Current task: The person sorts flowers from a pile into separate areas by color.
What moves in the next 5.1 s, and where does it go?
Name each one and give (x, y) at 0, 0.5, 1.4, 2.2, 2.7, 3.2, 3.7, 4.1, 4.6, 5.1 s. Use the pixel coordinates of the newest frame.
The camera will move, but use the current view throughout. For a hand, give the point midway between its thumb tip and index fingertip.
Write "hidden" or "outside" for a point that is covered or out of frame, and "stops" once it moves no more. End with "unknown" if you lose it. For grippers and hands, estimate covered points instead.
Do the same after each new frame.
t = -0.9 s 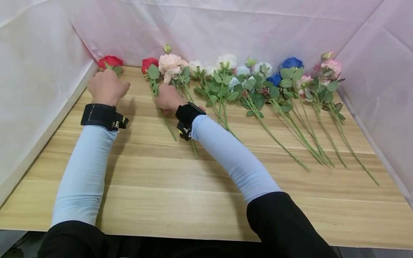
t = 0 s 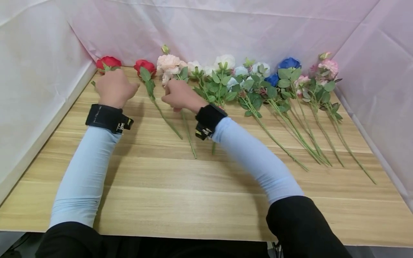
red rose with broad leaves: (109, 70) (109, 70) (109, 70) (112, 85) (112, 64) (124, 55) (192, 71) (218, 80) (226, 85) (231, 83)
left hand: (129, 85) (190, 93) (122, 86) (103, 101) (101, 84) (115, 79) (177, 93) (206, 104) (215, 106) (214, 104)
right hand: (167, 99) (217, 99) (234, 103) (235, 103) (236, 102) (237, 101) (228, 105) (210, 109) (213, 107) (220, 103)

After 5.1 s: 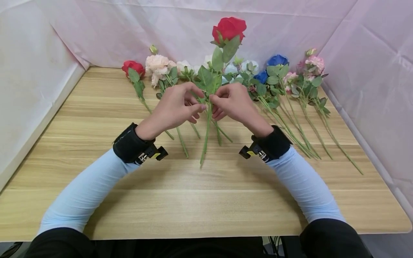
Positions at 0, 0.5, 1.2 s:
red rose with broad leaves: (215, 80) (213, 83) (143, 82)
left hand: (203, 103) (171, 95) (121, 61)
right hand: (210, 102) (211, 103) (145, 94)

